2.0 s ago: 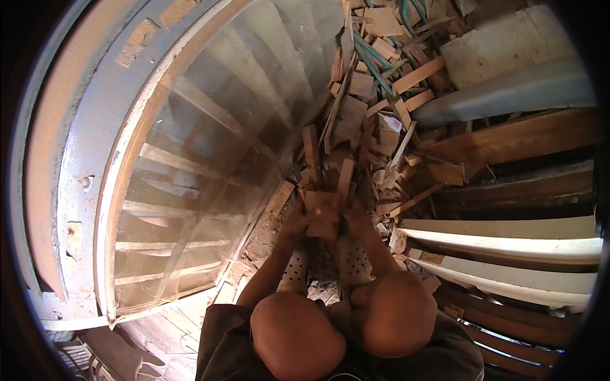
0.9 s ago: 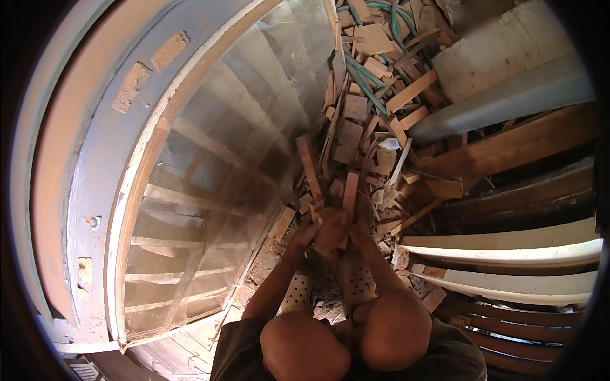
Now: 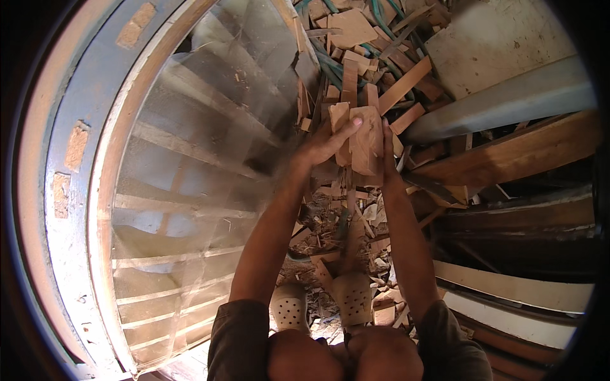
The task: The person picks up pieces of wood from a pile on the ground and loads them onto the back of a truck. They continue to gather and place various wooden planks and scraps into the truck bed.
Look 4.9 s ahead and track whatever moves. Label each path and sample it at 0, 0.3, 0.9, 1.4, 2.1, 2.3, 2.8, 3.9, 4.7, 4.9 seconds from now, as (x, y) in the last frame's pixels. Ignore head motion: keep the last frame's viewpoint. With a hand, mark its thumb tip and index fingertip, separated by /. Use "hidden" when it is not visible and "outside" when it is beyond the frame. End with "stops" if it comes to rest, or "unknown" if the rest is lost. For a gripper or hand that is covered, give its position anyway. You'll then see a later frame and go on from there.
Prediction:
bundle of wood scraps: (358, 135) (358, 136) (361, 137) (364, 141) (361, 157) (356, 184) (363, 207) (355, 169) (373, 202) (370, 205)
left hand: (359, 119)/(352, 117) (356, 123)/(344, 118) (352, 132)/(340, 117) (353, 132)/(326, 113) (353, 154)/(330, 132) (343, 193)/(325, 154) (330, 212)/(333, 188) (325, 157)/(346, 160) (357, 204)/(358, 193) (353, 205)/(359, 193)
right hand: (387, 120)/(360, 120) (388, 121)/(358, 121) (388, 118)/(363, 122) (385, 137)/(379, 131) (377, 151)/(370, 140) (376, 179)/(361, 168) (393, 188)/(370, 179) (379, 154)/(375, 143) (397, 183)/(386, 168) (394, 182)/(382, 175)

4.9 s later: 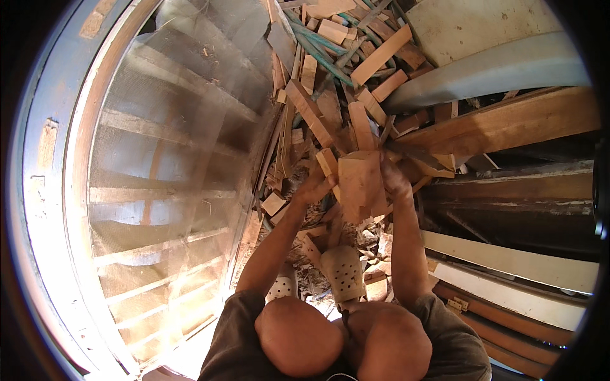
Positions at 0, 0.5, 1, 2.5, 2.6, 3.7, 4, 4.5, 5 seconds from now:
left hand: (332, 176)/(338, 165) (340, 185)/(339, 163) (339, 184)/(338, 163) (343, 188)/(335, 161) (343, 189)/(335, 163) unknown
right hand: (374, 151)/(361, 145) (393, 176)/(366, 162) (386, 169)/(360, 160) (387, 181)/(363, 164) (388, 182)/(362, 165) unknown

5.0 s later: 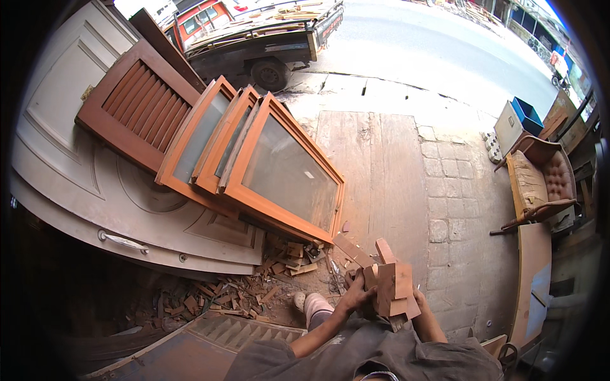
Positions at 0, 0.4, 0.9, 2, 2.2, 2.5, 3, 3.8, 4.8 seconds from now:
bundle of wood scraps: (387, 286) (442, 240) (459, 142) (400, 32) (392, 26) (378, 20) (359, 3) outside (318, 5)
left hand: (378, 289)/(367, 269) (440, 237)/(424, 223) (458, 135)/(440, 135) (398, 28)/(391, 34) (389, 22)/(383, 28) (376, 17)/(370, 23) (356, 1)/(355, 5) outside (315, 4)/(310, 8)

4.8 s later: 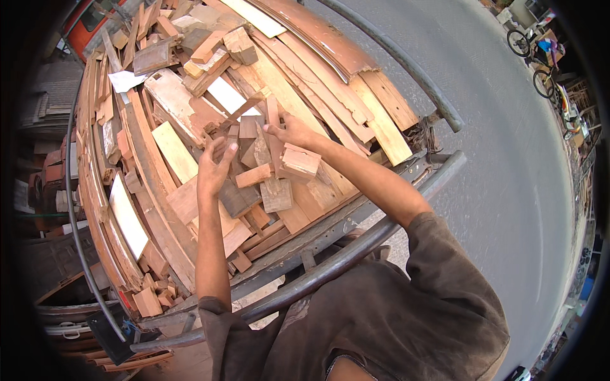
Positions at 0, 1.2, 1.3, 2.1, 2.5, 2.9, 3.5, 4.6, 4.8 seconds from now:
notched reddish wood block: (299, 163) (374, 161) (376, 161) (382, 163) (388, 159) (402, 154) (382, 161) (375, 157) (373, 160)
left hand: (237, 145)/(221, 137) (316, 203)/(300, 173) (317, 204)/(301, 174) (379, 209)/(384, 189) (370, 190)/(376, 172) (360, 174)/(364, 162) (363, 173)/(364, 164) (311, 229)/(303, 202) (308, 233)/(299, 205)
right hand: (260, 127)/(270, 119) (384, 171)/(383, 152) (385, 171)/(385, 152) (381, 167)/(380, 146) (393, 160)/(394, 142) (406, 153)/(408, 136) (390, 165)/(390, 146) (378, 172)/(371, 142) (386, 177)/(376, 157)

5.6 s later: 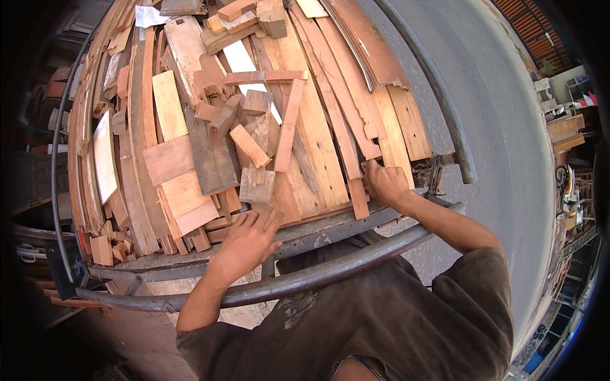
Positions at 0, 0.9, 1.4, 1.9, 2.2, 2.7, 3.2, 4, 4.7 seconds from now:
left hand: (278, 245)/(279, 211) (278, 249)/(280, 216) (282, 252)/(284, 221) stops
right hand: (372, 185)/(374, 171) (378, 190)/(367, 164) (382, 182)/(371, 163) (380, 196)/(372, 182) (384, 197)/(385, 185) (379, 179)/(375, 165) (380, 176)/(375, 167) (389, 184)/(387, 180) (388, 189)/(389, 182)

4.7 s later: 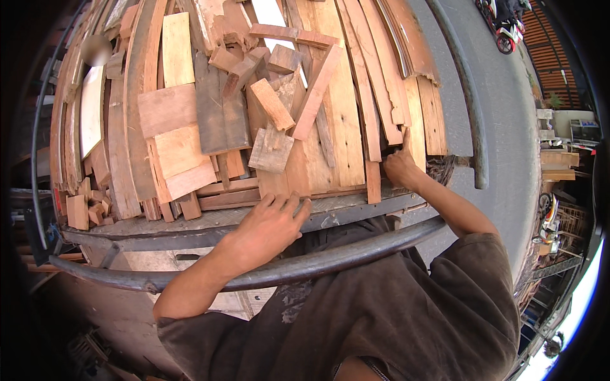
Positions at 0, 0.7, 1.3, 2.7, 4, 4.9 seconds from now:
small orange wood block: (273, 105) (286, 95) (297, 87) (397, 149) (388, 161) (392, 156)
long pinkish wood strip: (317, 93) (317, 93) (343, 86) (373, 135) (304, 133) (304, 133)
right hand: (396, 178)/(398, 172) (260, 115)/(267, 78) (291, 115)/(308, 65) (393, 163)/(394, 133) (398, 175)/(396, 160) (398, 163)/(395, 159)

